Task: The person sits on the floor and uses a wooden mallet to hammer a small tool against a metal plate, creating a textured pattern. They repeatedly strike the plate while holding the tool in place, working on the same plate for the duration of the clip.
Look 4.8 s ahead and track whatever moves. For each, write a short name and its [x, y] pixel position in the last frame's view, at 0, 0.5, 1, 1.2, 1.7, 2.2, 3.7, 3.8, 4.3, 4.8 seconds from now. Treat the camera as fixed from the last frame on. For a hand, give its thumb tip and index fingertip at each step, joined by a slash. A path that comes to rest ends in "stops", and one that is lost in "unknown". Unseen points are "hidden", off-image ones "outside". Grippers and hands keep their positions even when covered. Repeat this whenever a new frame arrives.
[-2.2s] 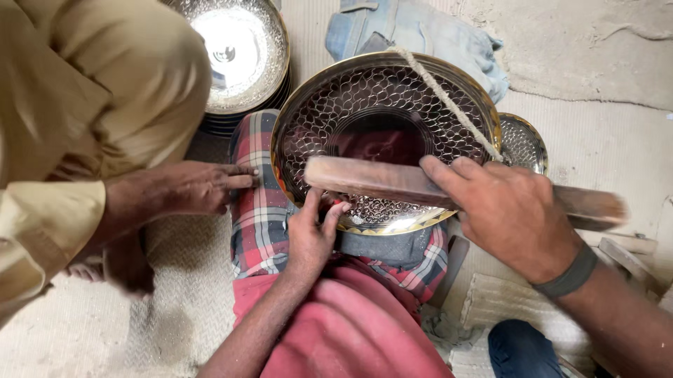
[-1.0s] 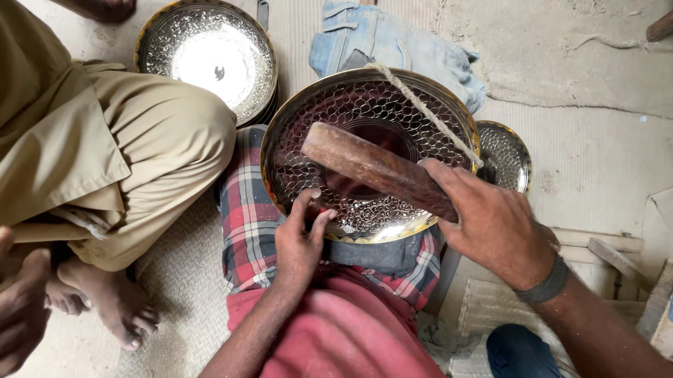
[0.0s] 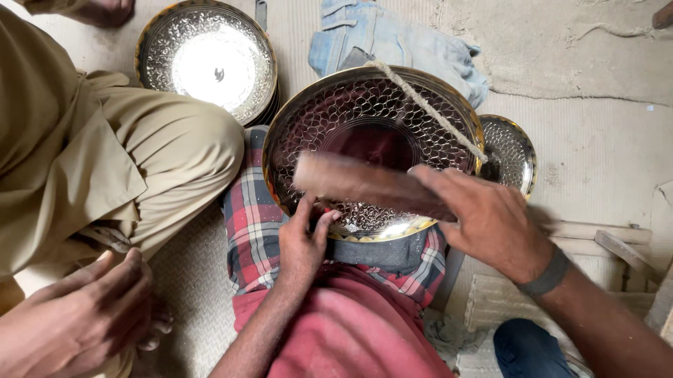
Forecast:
wooden mallet stick: [419, 194] [432, 197] [428, 186] [422, 171] [424, 187] [437, 196] [440, 189] [441, 184] [453, 187] [454, 193]
small chisel with red band: [321, 208] [322, 206] [326, 193] [326, 190] [327, 194] [327, 195] [358, 181] stops
left hand: [336, 214]/[320, 192] [336, 210]/[316, 185] [337, 206]/[324, 179] [337, 204]/[323, 176] [338, 203]/[324, 176] [338, 201]/[323, 173] [360, 197]/[361, 164] [361, 197]/[362, 164] [364, 199]/[367, 166] [364, 199]/[369, 165]
right hand: [445, 213]/[422, 165] [450, 209]/[423, 165] [436, 216]/[438, 159] [436, 209]/[439, 149] [444, 213]/[430, 165] [451, 215]/[440, 171] [453, 226]/[462, 179] [453, 228]/[461, 180] [451, 232]/[465, 186] [452, 233]/[470, 187]

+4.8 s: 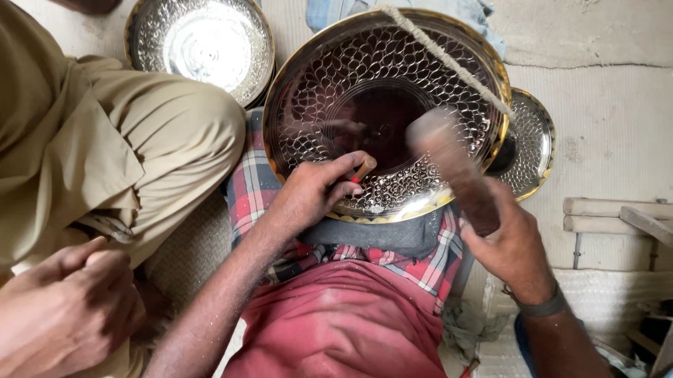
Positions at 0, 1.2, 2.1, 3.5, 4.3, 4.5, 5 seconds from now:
wooden mallet stick: [463, 181] [442, 191] [439, 190] [439, 187] [449, 181] [437, 187] [459, 186]
small chisel with red band: [360, 173] [353, 175] [350, 174] [348, 180] [349, 180] [348, 180] [319, 164]
left hand: [362, 191]/[365, 153] [358, 192]/[358, 152] [349, 192]/[356, 154] [350, 199]/[348, 162] [351, 199]/[352, 162] [349, 196]/[350, 159] [332, 181]/[318, 153]
right hand: [462, 226]/[480, 172] [471, 225]/[465, 176] [457, 227]/[464, 178] [459, 225]/[460, 167] [455, 227]/[463, 176] [458, 231]/[463, 174] [448, 241]/[471, 192]

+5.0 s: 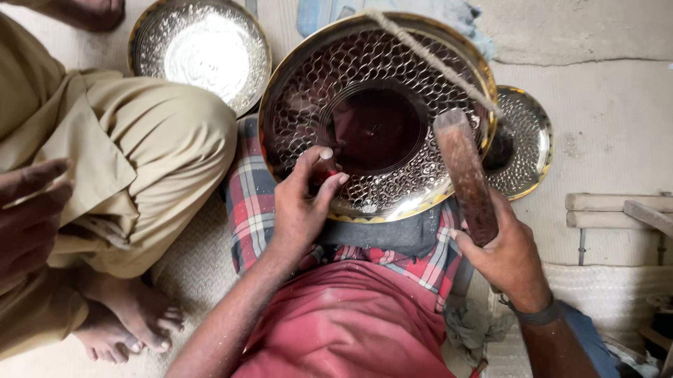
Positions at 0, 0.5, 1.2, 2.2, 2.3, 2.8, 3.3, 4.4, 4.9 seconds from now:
wooden mallet stick: [468, 181] [471, 118] [447, 175] [464, 179] [449, 167] [483, 172] [508, 214] [482, 201] [572, 217]
small chisel with red band: [328, 162] [334, 172] [336, 183] [344, 181] [341, 169] [351, 156] [397, 166] stops
left hand: [341, 178]/[327, 151] [347, 182]/[332, 159] [350, 184]/[337, 162] [355, 183]/[343, 164] [352, 180]/[340, 159] [358, 170]/[352, 144] [395, 182]/[412, 150] [396, 180]/[419, 152] [395, 179]/[417, 152]
right hand: [459, 235]/[480, 186] [452, 192]/[458, 143] [467, 200]/[449, 146] [486, 198]/[460, 148] [465, 190]/[451, 135] [473, 216]/[501, 169] [468, 233]/[492, 218] [489, 230]/[503, 196] [507, 226]/[555, 195]

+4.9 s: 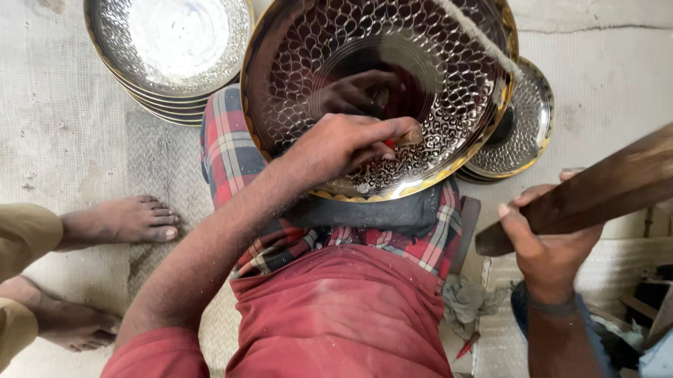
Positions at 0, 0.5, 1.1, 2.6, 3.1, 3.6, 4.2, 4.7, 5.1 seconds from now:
wooden mallet stick: [584, 197] [514, 161] [470, 182] [572, 171] [466, 177] [464, 183] [470, 163] [455, 175] [457, 182]
small chisel with red band: [396, 142] [389, 144] [386, 150] [381, 147] [379, 150] [378, 153] [369, 146] [367, 152] [366, 154]
left hand: [390, 157]/[414, 127] [385, 161]/[405, 128] [383, 163]/[402, 131] [377, 164]/[396, 127] [375, 165]/[396, 133] [374, 168]/[396, 137] [369, 166]/[383, 131] stops
right hand: [511, 208]/[565, 174] [488, 207]/[511, 168] [485, 210]/[496, 174] [476, 201]/[510, 179] [471, 212]/[494, 172] [474, 219]/[492, 178] [467, 208]/[497, 166] [466, 209]/[481, 168] [470, 206]/[476, 174]

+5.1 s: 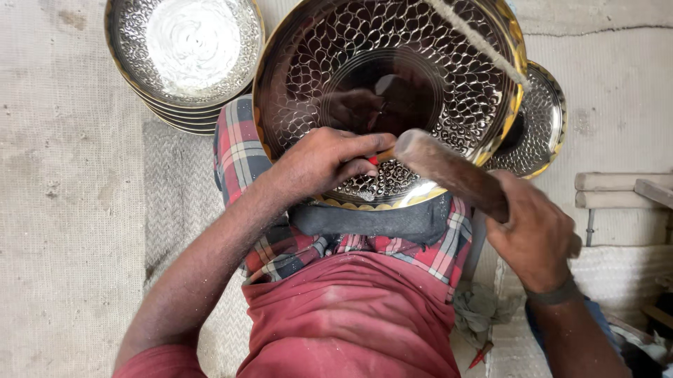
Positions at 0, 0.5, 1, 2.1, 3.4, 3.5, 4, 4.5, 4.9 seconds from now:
wooden mallet stick: [473, 186] [512, 180] [482, 163] [494, 150] [517, 164] [546, 197] [418, 199] [420, 184] [402, 179]
small chisel with red band: [380, 158] [381, 157] [360, 140] [370, 152] [348, 145] [347, 150] [355, 172] [348, 174] [335, 168]
left hand: [378, 172]/[398, 135] [377, 173]/[398, 138] [368, 163]/[369, 128] [372, 170]/[377, 131] [353, 155]/[349, 133] [354, 159]/[352, 134] [373, 174]/[370, 144] [367, 185]/[368, 152] [349, 180]/[345, 145]
right hand: [487, 211]/[493, 178] [497, 216]/[526, 181] [482, 212]/[506, 164] [483, 204]/[504, 155] [463, 216]/[490, 183] [456, 227]/[495, 199] [392, 215]/[421, 191] [397, 210]/[423, 192] [387, 216]/[417, 190]

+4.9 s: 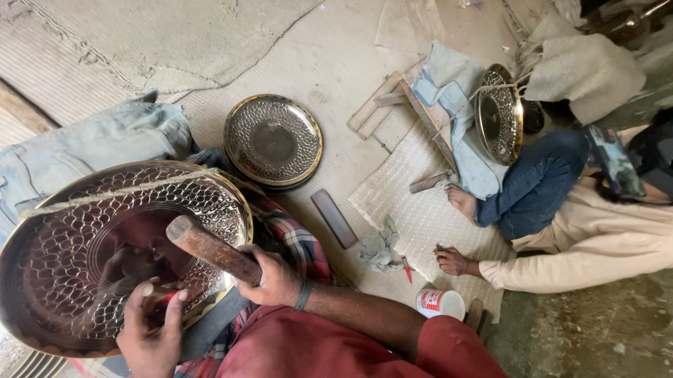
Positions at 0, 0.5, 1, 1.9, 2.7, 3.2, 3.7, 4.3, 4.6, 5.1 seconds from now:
wooden mallet stick: [216, 252] [240, 228] [240, 230] [277, 199] [251, 206] [259, 201] [260, 208] [263, 215] [265, 222] [250, 215]
small chisel with red band: [161, 295] [158, 305] [156, 307] [152, 283] [174, 266] [177, 263] [177, 266] stops
left hand: [181, 290]/[151, 275] [174, 301]/[138, 287] [171, 302]/[138, 289] [165, 266]/[129, 263] [189, 268]/[171, 245] [192, 267]/[175, 244] [190, 269]/[178, 246] [191, 269]/[176, 243] [195, 272]/[176, 248] [195, 272]/[171, 247]
right hand: [232, 281]/[233, 248] [246, 279]/[253, 254] [248, 272]/[250, 245] [277, 246]/[277, 212] [280, 227]/[261, 201] [291, 226]/[267, 192] [290, 224]/[269, 190] [301, 219]/[275, 189] [292, 225]/[272, 194] [279, 221]/[256, 197]

